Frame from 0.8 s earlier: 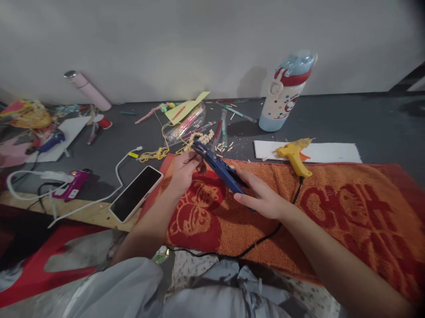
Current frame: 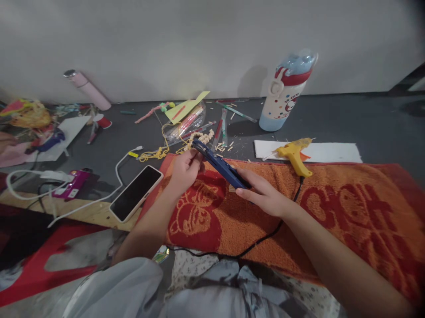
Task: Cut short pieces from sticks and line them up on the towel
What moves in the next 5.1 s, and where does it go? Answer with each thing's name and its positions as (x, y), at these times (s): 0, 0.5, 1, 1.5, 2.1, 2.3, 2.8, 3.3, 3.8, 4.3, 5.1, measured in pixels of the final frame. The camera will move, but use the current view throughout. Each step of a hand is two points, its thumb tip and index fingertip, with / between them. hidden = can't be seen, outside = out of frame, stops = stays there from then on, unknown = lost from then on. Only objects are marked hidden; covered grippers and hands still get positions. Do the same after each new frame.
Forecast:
left hand: (204, 153)/(202, 163) (204, 154)/(202, 164) (204, 154)/(202, 165) (218, 159)/(218, 155) (233, 172)/(227, 166) (232, 172)/(227, 166) (232, 172)/(226, 167) (209, 149)/(212, 150) (205, 148)/(209, 148) (207, 151)/(206, 156) (207, 150)/(204, 156)
right hand: (235, 192)/(229, 171) (235, 191)/(229, 173) (234, 189)/(228, 175) (235, 181)/(228, 171) (232, 185)/(223, 174) (231, 185)/(223, 175) (231, 184)/(227, 183) (234, 182)/(229, 181) (233, 186)/(224, 178) (233, 184)/(226, 179) (234, 188)/(228, 169)

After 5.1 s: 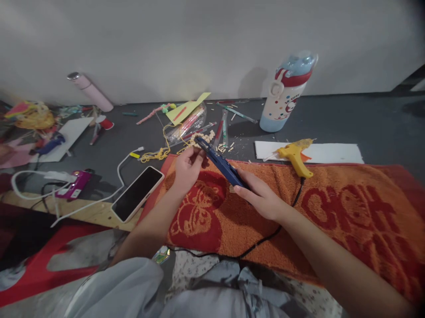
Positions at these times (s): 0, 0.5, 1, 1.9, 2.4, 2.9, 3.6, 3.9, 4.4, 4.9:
left hand: (207, 151)/(205, 157) (203, 154)/(203, 158) (204, 151)/(204, 160) (206, 152)/(203, 160) (226, 165)/(225, 160) (229, 169)/(225, 165) (209, 149)/(213, 154) (206, 147)/(210, 151) (207, 152)/(210, 157) (207, 155)/(207, 163)
right hand: (234, 188)/(229, 170) (235, 184)/(227, 174) (235, 189)/(230, 170) (234, 187)/(228, 174) (235, 182)/(227, 173) (233, 183)/(225, 175) (235, 182)/(235, 187) (233, 183)/(231, 187) (233, 185)/(230, 172) (230, 188)/(230, 172)

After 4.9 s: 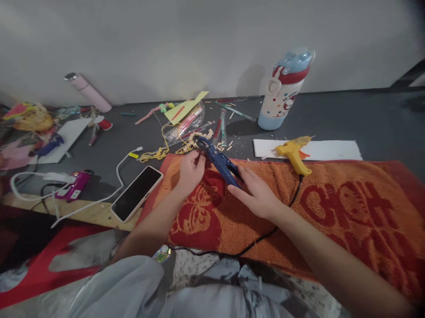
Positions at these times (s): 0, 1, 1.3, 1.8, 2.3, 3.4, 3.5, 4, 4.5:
blue-handled cutting pliers: (220, 161) (235, 154) (254, 160) (259, 165) (265, 162) stops
thin wooden stick: (200, 154) (202, 149) (212, 154) (219, 160) (225, 165) (231, 171) (231, 170) (230, 169) (228, 168)
left hand: (206, 154)/(205, 162) (203, 150)/(204, 158) (212, 156)/(212, 165) (219, 164)/(215, 173) (224, 170)/(226, 171) (231, 174)/(229, 185) (231, 173)/(230, 184) (233, 168)/(230, 178) (228, 167)/(227, 176)
right hand: (228, 187)/(229, 170) (241, 174)/(249, 168) (256, 177)/(272, 167) (256, 190)/(279, 167) (251, 173)/(253, 162) (236, 171)/(237, 172) (236, 169)/(236, 171) (237, 166)/(235, 167) (230, 170)/(232, 175)

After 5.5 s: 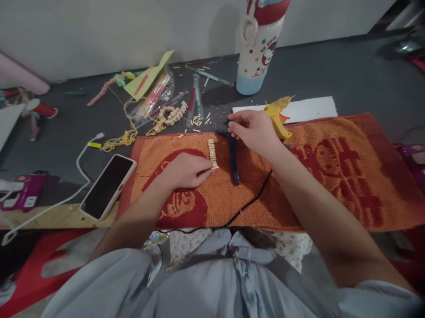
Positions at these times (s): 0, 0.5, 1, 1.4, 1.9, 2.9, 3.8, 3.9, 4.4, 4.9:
left hand: (213, 171)/(204, 175) (211, 172)/(204, 173) (212, 171)/(207, 171) (212, 171)/(207, 171) (211, 171)/(207, 171) (210, 170)/(206, 170) (210, 170)/(207, 170) (210, 170)/(207, 170) (210, 170)/(207, 170) (207, 160)/(207, 157)
right hand: (230, 124)/(227, 118) (232, 129)/(227, 125) (232, 131)/(226, 129) (233, 132)/(226, 129) (233, 132)/(225, 130) (232, 135)/(225, 130) (231, 137)/(224, 133) (231, 137)/(224, 133) (232, 137)/(224, 133) (229, 140)/(218, 135)

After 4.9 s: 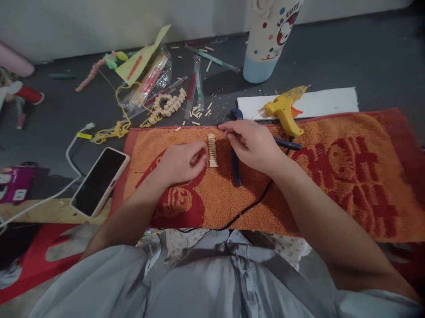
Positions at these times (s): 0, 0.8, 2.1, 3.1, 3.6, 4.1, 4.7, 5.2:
left hand: (205, 158)/(205, 154) (200, 150)/(207, 138) (201, 149)/(206, 137) (201, 150)/(206, 137) (201, 150)/(204, 143) (202, 150)/(207, 140) stops
right hand: (231, 136)/(218, 130) (226, 144)/(212, 131) stops

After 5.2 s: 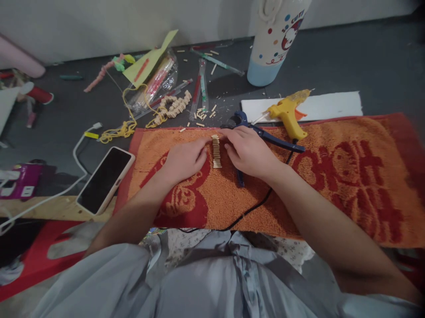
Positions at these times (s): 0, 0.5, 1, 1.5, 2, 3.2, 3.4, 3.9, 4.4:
blue-handled cutting pliers: (248, 126) (248, 126) (248, 126) (248, 126) (248, 126) (248, 126) (248, 126) (242, 138) (242, 142)
thin wooden stick: (217, 167) (217, 167) (217, 167) (217, 167) (217, 167) (219, 165) (223, 166) (227, 166) (235, 174)
left hand: (206, 151)/(211, 139) (207, 149)/(209, 137) (207, 149)/(211, 136) (207, 148)/(210, 136) (204, 149)/(207, 141) (216, 170)/(212, 168) (219, 172)/(219, 168) (227, 170)/(225, 169) (236, 177)/(231, 176)
right hand: (228, 145)/(218, 133) (228, 144)/(218, 131) (227, 145)/(217, 132) (228, 144)/(217, 132) (238, 136)/(226, 123) (253, 146)/(270, 137) (250, 154)/(273, 142) (236, 170)/(267, 154) (240, 174)/(262, 157)

